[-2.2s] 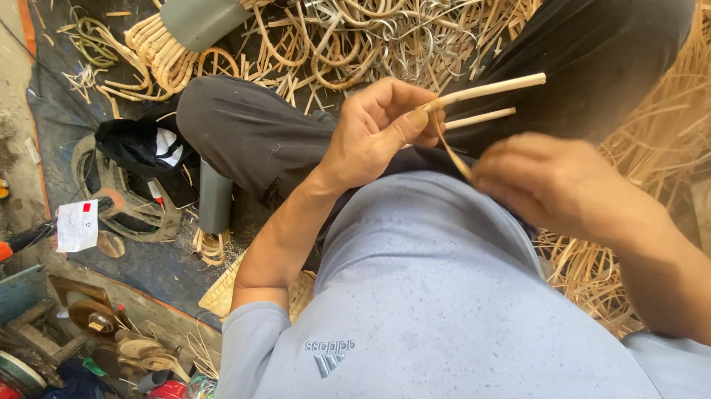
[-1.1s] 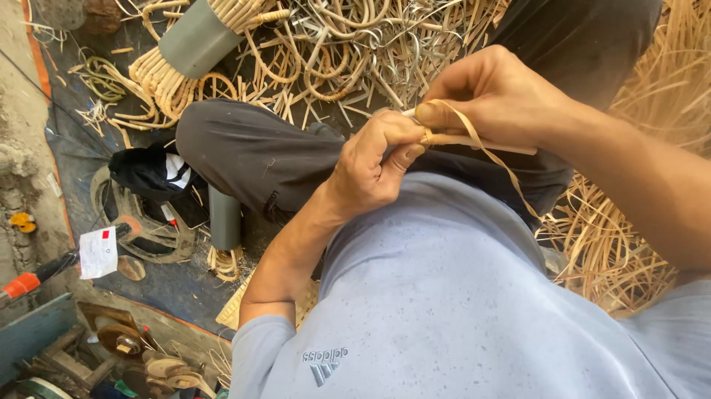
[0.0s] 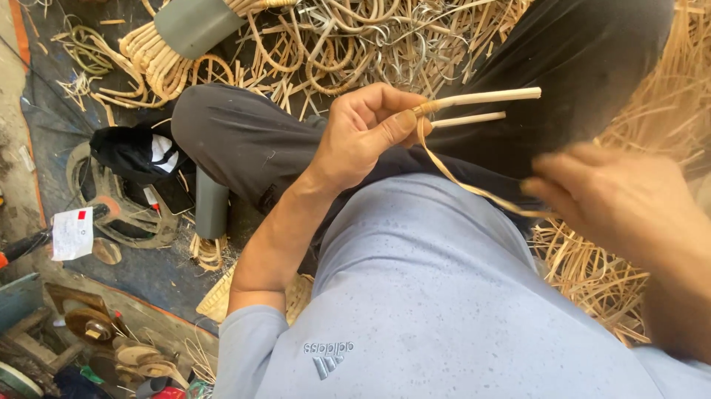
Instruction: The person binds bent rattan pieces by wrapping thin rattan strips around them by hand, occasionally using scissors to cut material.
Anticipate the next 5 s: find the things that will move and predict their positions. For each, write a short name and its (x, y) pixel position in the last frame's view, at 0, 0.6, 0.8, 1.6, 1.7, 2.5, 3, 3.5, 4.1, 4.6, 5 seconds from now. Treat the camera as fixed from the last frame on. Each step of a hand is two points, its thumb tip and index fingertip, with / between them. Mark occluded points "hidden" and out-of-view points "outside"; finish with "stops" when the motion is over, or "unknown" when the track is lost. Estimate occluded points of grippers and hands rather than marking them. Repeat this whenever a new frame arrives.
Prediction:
bent U-shaped rattan piece: (444, 104) (440, 111) (456, 135) (447, 121) (458, 130) (448, 112) (461, 103) (458, 106) (462, 136) (454, 111) (462, 135)
thin rattan wrapping strip: (467, 186) (480, 155) (497, 142) (497, 146) (505, 126) (559, 114) (467, 192) (449, 178) (500, 164) (481, 186) (501, 164)
left hand: (411, 116)/(422, 103) (438, 148)/(444, 131) (440, 146)/(434, 131) (432, 138)/(437, 128) (435, 140)/(437, 133) (417, 124)/(419, 111) (423, 120)/(433, 106) (429, 119)/(437, 106) (447, 148)/(439, 127) (448, 138)/(450, 127) (448, 141)/(446, 126)
right hand: (537, 178)/(547, 158) (442, 128)/(446, 114) (446, 117)/(448, 112) (448, 119)/(457, 108) (441, 106)/(449, 100) (616, 86)/(587, 76) (489, 152)/(472, 130) (441, 153)/(438, 141) (447, 110)/(452, 117) (453, 129)/(468, 110) (440, 104)/(448, 120)

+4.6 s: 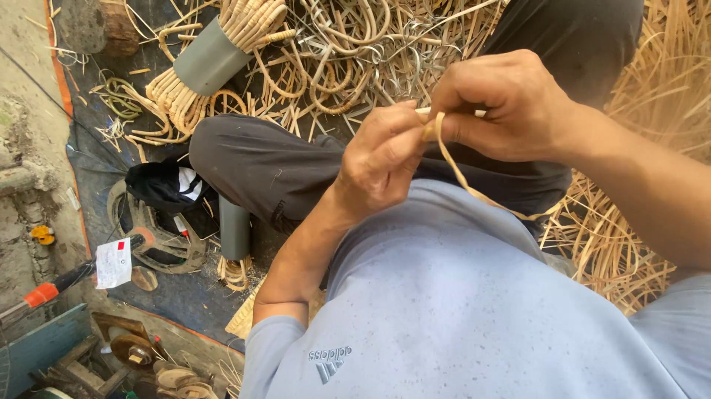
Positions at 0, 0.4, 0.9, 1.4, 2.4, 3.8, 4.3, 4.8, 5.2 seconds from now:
bent U-shaped rattan piece: (431, 114) (444, 136) (424, 105) (428, 89) (423, 91) (423, 116) (455, 138) (458, 138) (443, 112)
thin rattan wrapping strip: (464, 183) (487, 161) (494, 119) (452, 180) (424, 141) (462, 180) (498, 161) (504, 157) (496, 145)
left hand: (429, 140)/(426, 129) (430, 142)/(424, 129) (395, 114)/(395, 100) (395, 107)/(401, 94) (393, 110)/(400, 100) (427, 145)/(430, 129) (437, 146)/(431, 128) (441, 142)/(440, 127) (416, 122)/(414, 107)
right hand: (434, 131)/(446, 112) (422, 109)/(433, 123) (524, 159)/(522, 116) (509, 225)/(493, 218) (452, 142)/(444, 124) (431, 129)/(434, 119) (431, 110)/(438, 121) (430, 111)/(437, 123) (523, 177)/(553, 133)

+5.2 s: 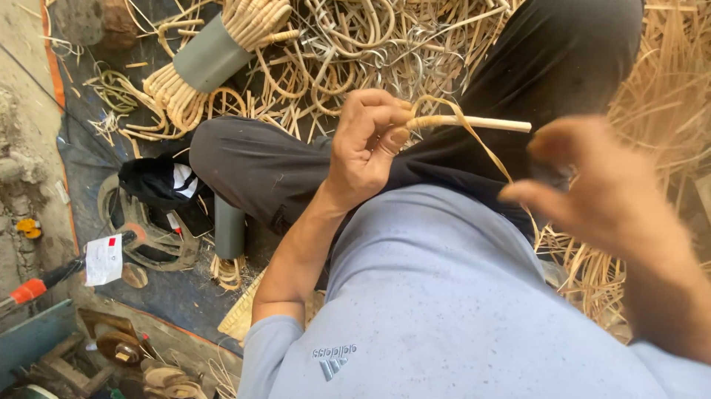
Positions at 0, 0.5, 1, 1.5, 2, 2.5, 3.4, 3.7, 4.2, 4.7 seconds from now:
bent U-shaped rattan piece: (435, 121) (425, 115) (424, 96) (423, 95) (423, 95) (425, 100) (424, 102) (428, 104) (435, 139) (461, 143)
thin rattan wrapping strip: (487, 153) (455, 156) (430, 150) (433, 150) (442, 131) (429, 145) (420, 151) (421, 157) (449, 185) (469, 179)
left hand: (409, 130)/(407, 116) (395, 130)/(399, 119) (391, 118)/(399, 111) (394, 117)/(401, 109) (391, 116)/(401, 107) (394, 118)/(404, 109) (396, 119)/(404, 110) (400, 121)/(405, 113) (429, 151)/(430, 128) (431, 155)/(431, 134)
right hand: (515, 184)/(542, 141) (503, 181)/(504, 170) (439, 163)/(452, 143) (449, 166)/(444, 152) (455, 138)/(459, 127) (440, 163)/(443, 159) (422, 173)/(415, 164) (425, 179)/(422, 168) (421, 107)/(431, 95) (432, 94)/(438, 99)

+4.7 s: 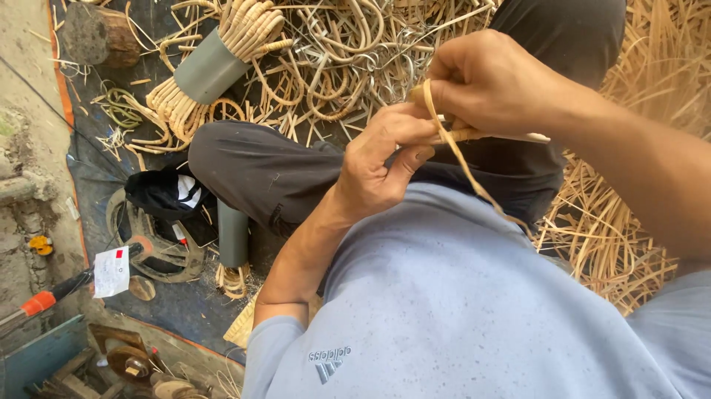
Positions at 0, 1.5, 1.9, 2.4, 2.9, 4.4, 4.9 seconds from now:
bent U-shaped rattan piece: (458, 135) (425, 90) (428, 98) (435, 107) (445, 133) (426, 107) (419, 102)
thin rattan wrapping strip: (467, 172) (439, 148) (421, 128) (424, 133) (466, 169) (492, 122) (478, 113)
left hand: (428, 147)/(427, 126) (399, 114)/(408, 101) (403, 120)/(414, 106) (415, 126)/(423, 112) (425, 145)/(417, 124) (408, 118)/(402, 104) (390, 120)/(396, 106)
right hand: (429, 88)/(435, 93) (450, 154)/(456, 126) (433, 145)/(418, 141) (433, 149)/(420, 141) (430, 113)/(431, 99) (503, 147)/(529, 113) (526, 128)/(534, 120)

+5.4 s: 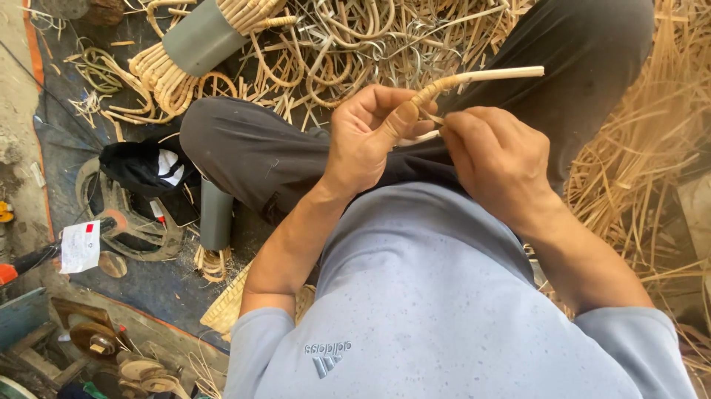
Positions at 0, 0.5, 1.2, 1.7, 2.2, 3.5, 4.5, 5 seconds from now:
bent U-shaped rattan piece: (438, 86) (430, 85) (441, 96) (446, 104) (470, 152) (450, 103) (485, 143) (442, 96)
thin rattan wrapping strip: (435, 120) (429, 132) (435, 138) (450, 199) (526, 140) (458, 185) (580, 83) (525, 114)
left hand: (409, 108)/(416, 100) (401, 104)/(411, 100) (408, 110)/(421, 101) (417, 112)/(432, 103) (446, 158)/(451, 145) (417, 119)/(429, 107) (457, 152)/(463, 132) (408, 112)/(421, 101)
right hand: (443, 128)/(455, 113) (438, 146)/(440, 135) (453, 173)/(437, 151) (440, 174)/(432, 163) (449, 110)/(454, 99) (466, 160)/(461, 140) (451, 117)/(467, 128) (599, 157)/(595, 147)

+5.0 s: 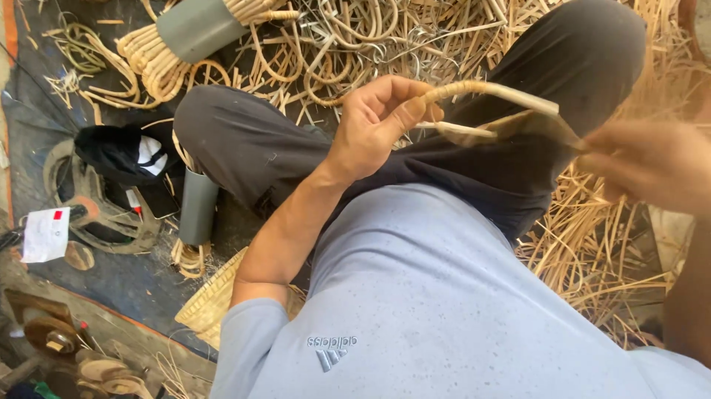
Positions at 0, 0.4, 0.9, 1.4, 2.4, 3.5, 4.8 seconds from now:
bent U-shaped rattan piece: (453, 90) (466, 95) (472, 118) (489, 130) (467, 107) (448, 103) (459, 210)
thin rattan wrapping strip: (522, 120) (471, 172) (457, 177) (459, 165) (553, 43) (457, 151) (457, 221)
left hand: (419, 103)/(431, 94) (434, 111)/(448, 97) (466, 132)/(477, 125) (463, 139)/(464, 124) (434, 113)/(435, 100) (427, 129)/(430, 123) (444, 229)/(458, 217)
right hand: (589, 165)/(584, 155) (525, 140)/(521, 117) (470, 136)/(475, 118) (464, 103)/(472, 109) (641, 76)/(643, 76) (443, 151)/(455, 130) (457, 231)/(485, 239)

